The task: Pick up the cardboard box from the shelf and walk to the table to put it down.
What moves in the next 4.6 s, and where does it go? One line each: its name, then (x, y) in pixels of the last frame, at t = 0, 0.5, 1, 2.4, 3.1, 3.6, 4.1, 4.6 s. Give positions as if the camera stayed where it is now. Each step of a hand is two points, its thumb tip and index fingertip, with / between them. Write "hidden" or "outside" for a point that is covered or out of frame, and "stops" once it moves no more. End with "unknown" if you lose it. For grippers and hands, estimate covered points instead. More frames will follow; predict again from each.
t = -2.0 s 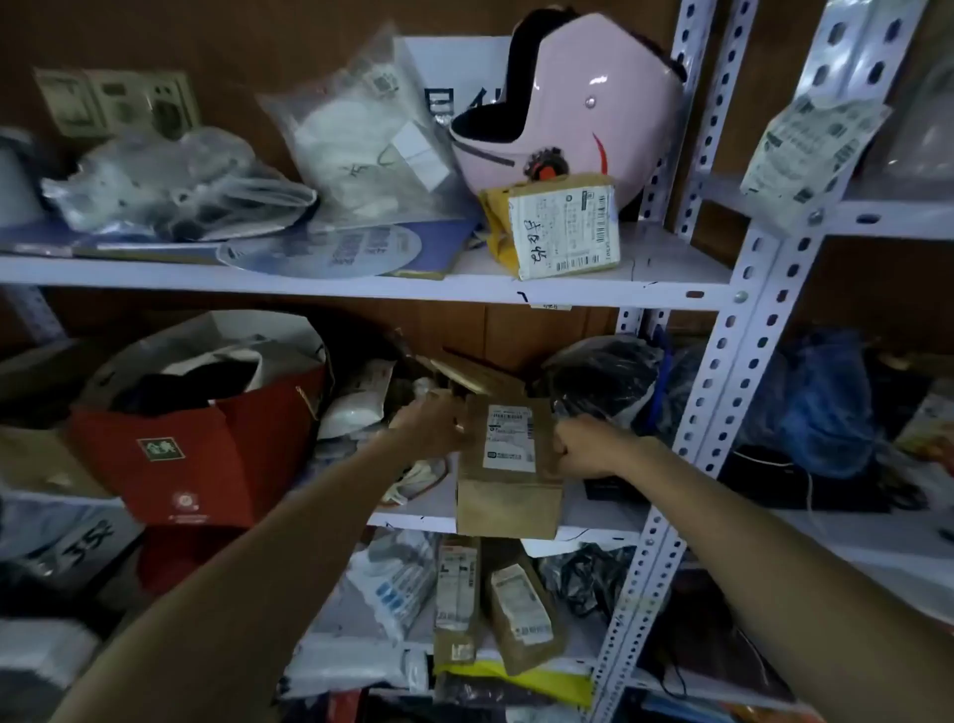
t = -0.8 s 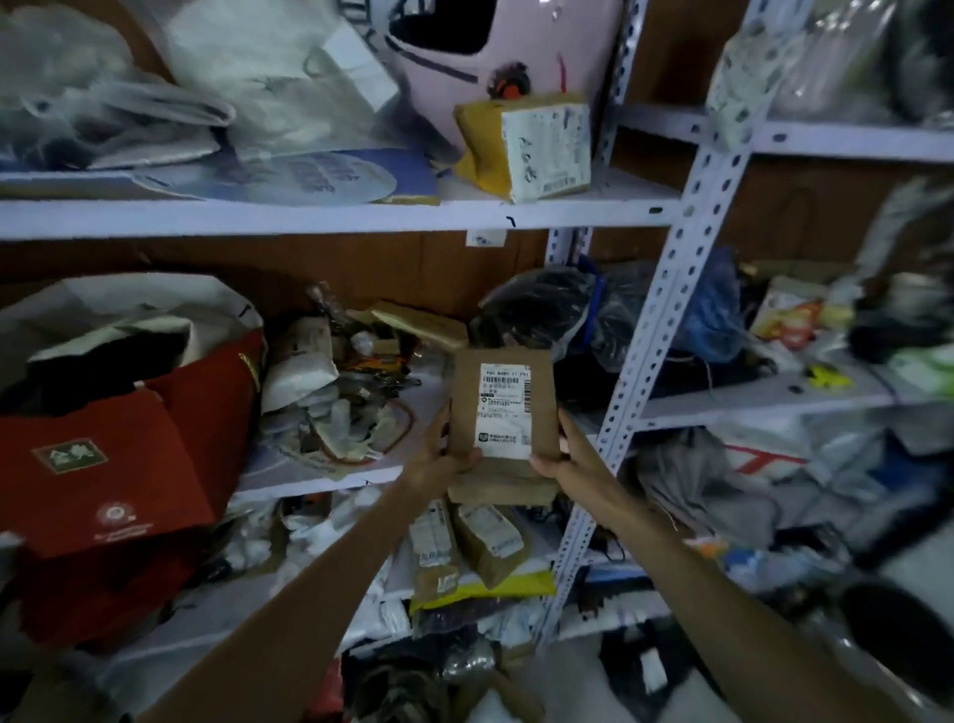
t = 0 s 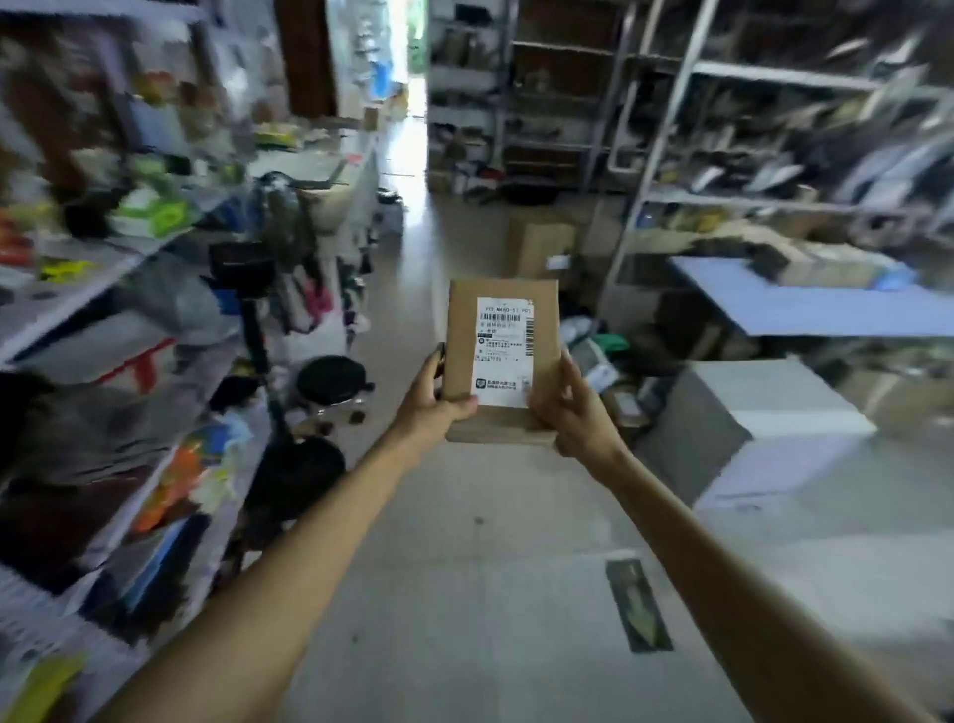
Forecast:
brown cardboard box with white shipping label: (502, 356) outside outside outside outside outside outside outside
left hand: (478, 407)/(452, 346) (894, 506)/(880, 437) outside outside outside outside outside outside
right hand: (527, 393)/(548, 348) outside outside outside outside outside outside outside

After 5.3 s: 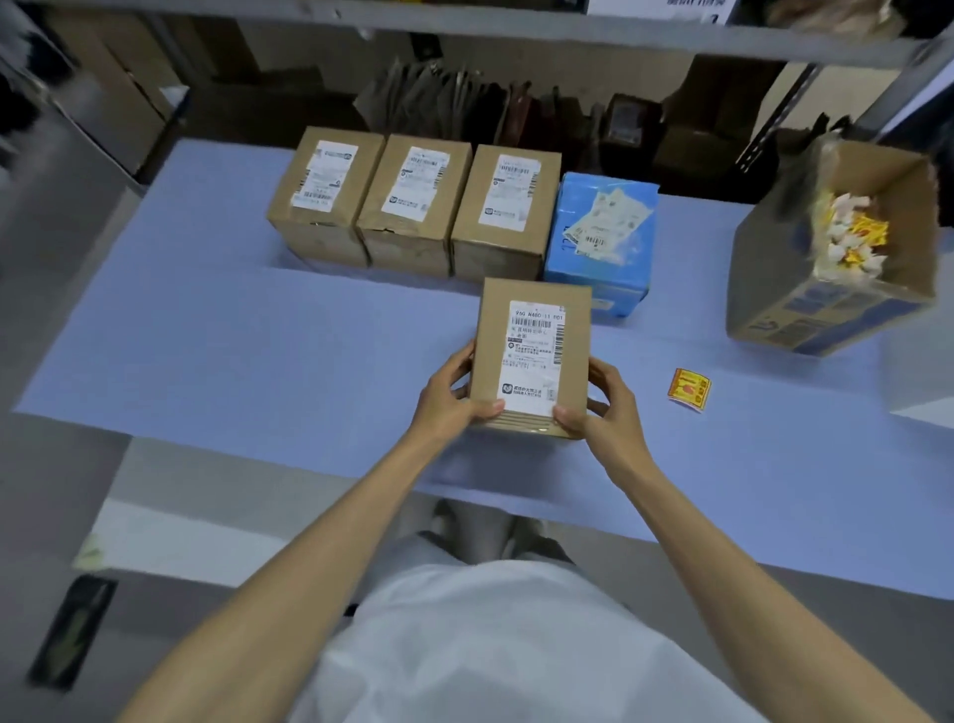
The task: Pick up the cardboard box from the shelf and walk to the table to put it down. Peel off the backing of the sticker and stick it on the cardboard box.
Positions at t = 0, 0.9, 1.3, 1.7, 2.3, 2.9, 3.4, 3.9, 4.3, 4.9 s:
yellow and red fragile sticker: (689, 389) (689, 389) (689, 389) (689, 389) (683, 386) (685, 394) (694, 397) (688, 387) (578, 321) (543, 306)
left hand: (504, 407)/(479, 346) (497, 353)/(479, 297) (496, 352)/(479, 308) (497, 346)/(483, 306) (497, 347)/(485, 309) (496, 347)/(484, 309) (496, 346)/(483, 308) (499, 346)/(484, 308) (565, 296)/(563, 285) (522, 279)/(521, 281)
right hand: (554, 412)/(577, 363) (546, 365)/(571, 323) (551, 370)/(578, 337) (615, 365)/(614, 351) (676, 406)/(700, 399) (685, 415)/(702, 411) (686, 406)/(712, 403) (682, 386)/(691, 386) (563, 307)/(564, 303) (551, 289)/(553, 284)

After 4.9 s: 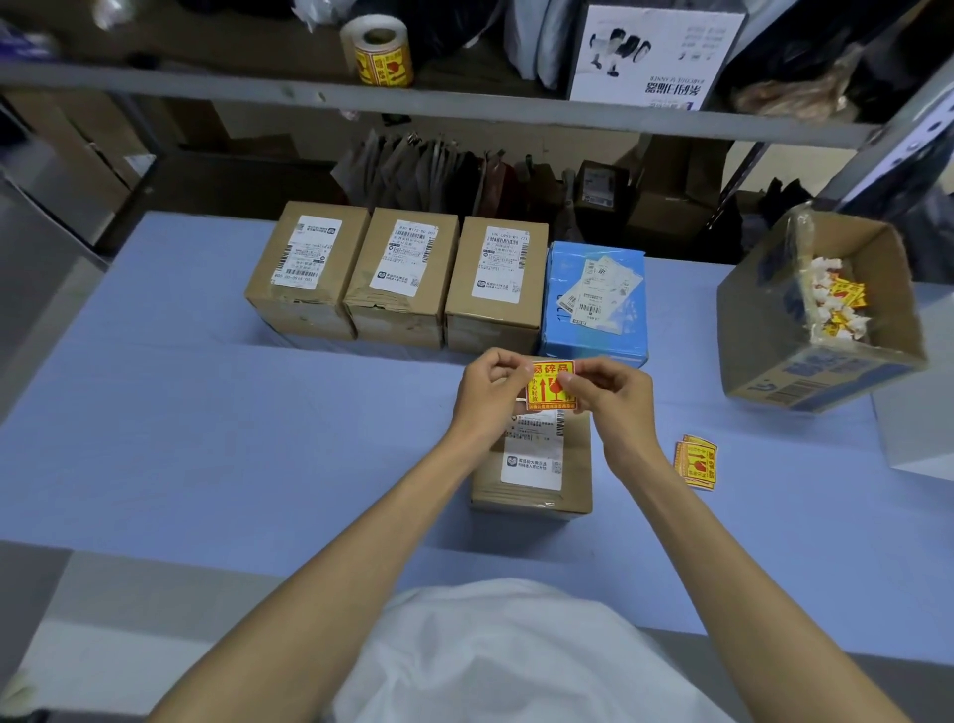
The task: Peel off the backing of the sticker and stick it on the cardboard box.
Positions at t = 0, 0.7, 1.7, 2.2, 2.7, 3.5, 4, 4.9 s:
yellow and red fragile sticker: (552, 386) (565, 398) (573, 399) (571, 393) (562, 394) (536, 387) (539, 390) (546, 383)
white sticker backing paper: hidden hidden hidden hidden hidden hidden (527, 382) (481, 380)
left hand: (530, 361)/(528, 363) (536, 394)/(536, 396) (538, 405)/(540, 409) (540, 392)/(542, 394) (535, 391)/(538, 393) (533, 383)/(538, 387) (542, 376)/(531, 391) (480, 366)/(489, 368)
right hand: (562, 372)/(564, 367) (574, 368)/(568, 366) (581, 374)/(578, 366) (579, 368)/(574, 363) (566, 371)/(563, 366) (536, 382)/(536, 384) (542, 377)/(537, 383) (571, 371)/(564, 379)

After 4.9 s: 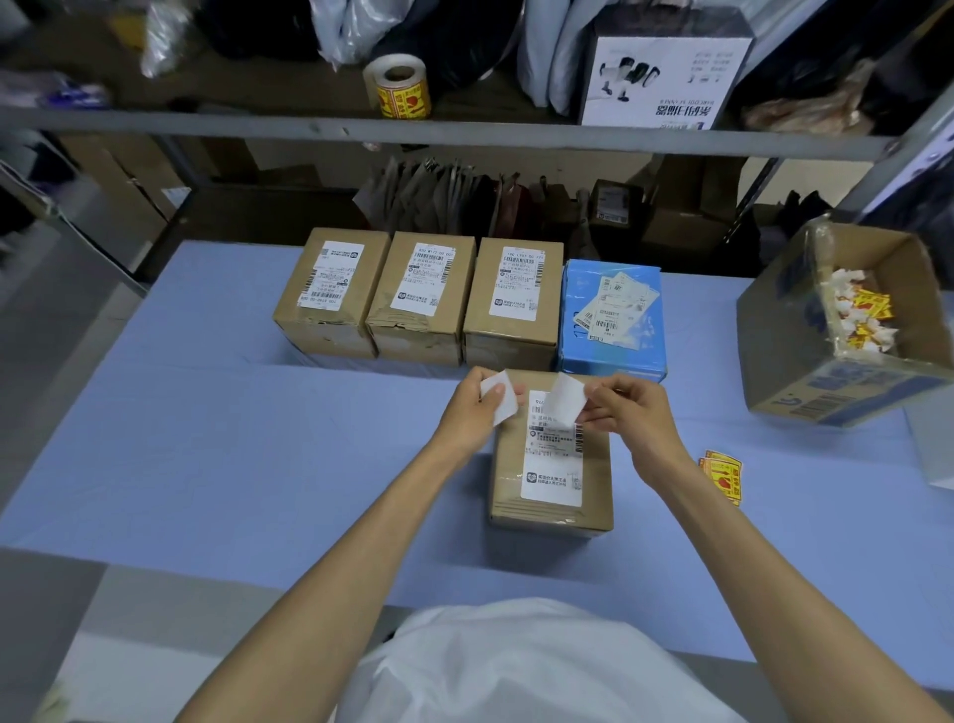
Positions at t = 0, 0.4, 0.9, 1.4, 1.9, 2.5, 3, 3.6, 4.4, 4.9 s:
yellow and red fragile sticker: (563, 400) (551, 400) (548, 398) (554, 395) (559, 394) (575, 429) (580, 444) (578, 450) (575, 461) (577, 462)
left hand: (498, 384)/(507, 385) (497, 375)/(508, 401) (546, 399)/(536, 397) (540, 389)/(535, 392) (539, 392)/(540, 389) (550, 412)/(555, 418) (563, 439)/(561, 438) (561, 443)/(556, 438) (562, 458)/(545, 438) (567, 457)/(545, 434)
right hand: (589, 387)/(582, 395) (578, 389)/(572, 393) (572, 394)/(566, 398) (579, 383)/(575, 390) (582, 387)/(579, 394) (599, 426)/(595, 432) (600, 439)/(602, 443) (596, 453)/(602, 441) (603, 463)/(606, 456) (591, 456)/(606, 444)

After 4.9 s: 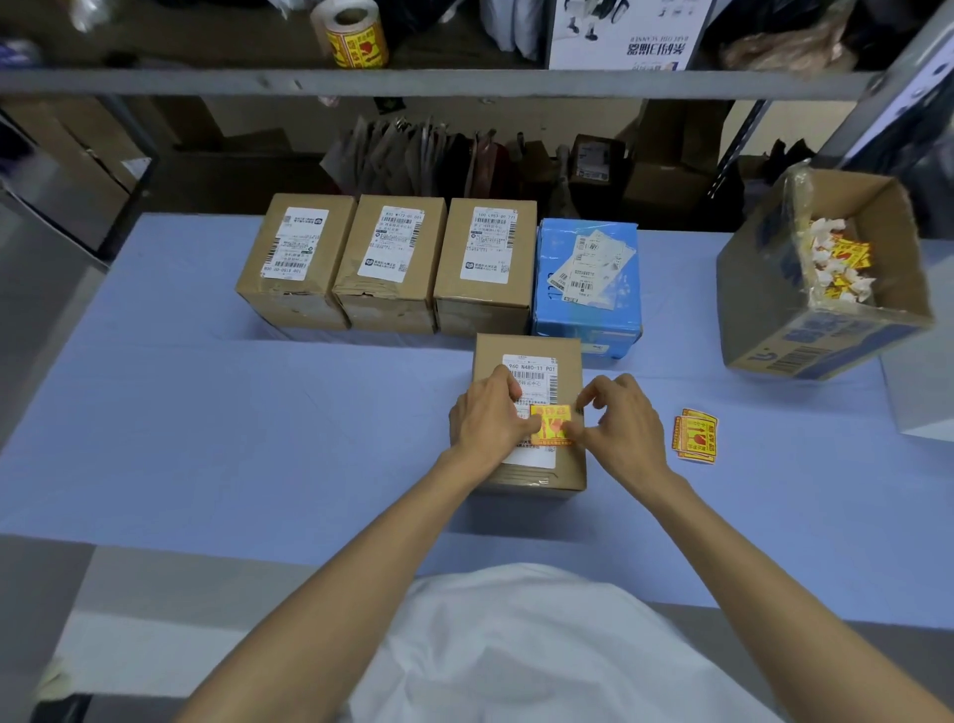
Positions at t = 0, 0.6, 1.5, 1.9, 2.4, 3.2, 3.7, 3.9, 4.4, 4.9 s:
white sticker backing paper: hidden hidden (505, 354) (538, 329) (552, 335) (605, 325) hidden hidden hidden hidden
left hand: (539, 419)/(516, 397) (550, 425)/(536, 409) (504, 361)/(515, 334) (538, 328)/(535, 323) (555, 337)/(553, 329) (597, 321)/(593, 297) (756, 260)/(769, 246) (816, 235)/(822, 220) (780, 223)/(782, 217) (522, 357)/(512, 317)
right hand: (563, 418)/(578, 405) (556, 420)/(557, 405) (540, 377)/(536, 349) (533, 334)/(538, 323) (559, 335)/(551, 329) (612, 326)/(615, 323) (804, 257)/(804, 258) (890, 248)/(883, 236) (888, 258)/(871, 227) (597, 359)/(597, 350)

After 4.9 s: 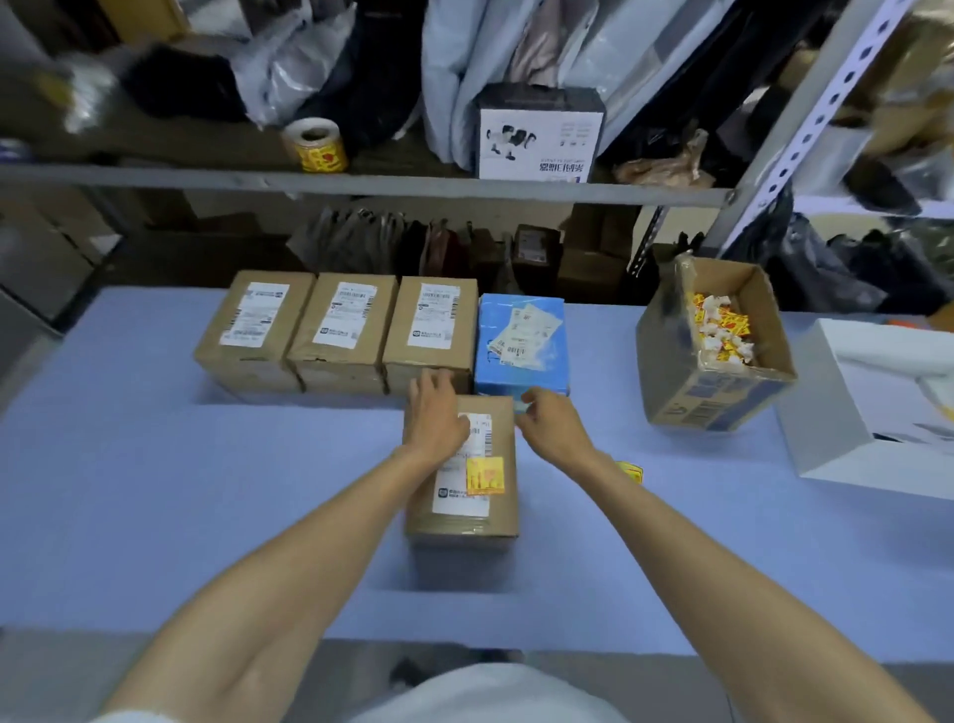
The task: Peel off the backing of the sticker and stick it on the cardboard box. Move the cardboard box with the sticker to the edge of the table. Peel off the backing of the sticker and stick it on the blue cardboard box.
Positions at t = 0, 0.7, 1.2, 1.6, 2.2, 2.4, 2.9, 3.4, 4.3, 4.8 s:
brown cardboard box with white shipping label: (464, 468) (459, 464) (584, 400) (624, 336) (560, 331) (562, 340) (575, 340) (574, 336) (569, 346) (569, 346)
yellow and red fragile sticker: (484, 476) (482, 476) (609, 411) (649, 335) (578, 332) (580, 341) (594, 344) (592, 332) (588, 341) (588, 341)
blue cardboard box with white labels: (522, 346) (522, 346) (522, 346) (522, 346) (522, 346) (522, 346) (522, 346) (456, 338) (465, 427) (463, 472)
left hand: (459, 414)/(450, 379) (446, 490)/(409, 448) (569, 416)/(534, 366) (620, 334)/(589, 308) (548, 334)/(525, 313) (552, 344)/(532, 325) (562, 350)/(538, 321) (499, 334)/(484, 311) (428, 461)/(408, 417) (432, 490)/(412, 443)
right hand: (524, 415)/(526, 407) (467, 492)/(489, 451) (610, 418)/(619, 392) (652, 337)/(654, 321) (587, 335)/(588, 318) (586, 345)/(588, 326) (598, 348)/(605, 327) (587, 336)/(590, 312) (486, 455)/(503, 442) (479, 489)/(504, 448)

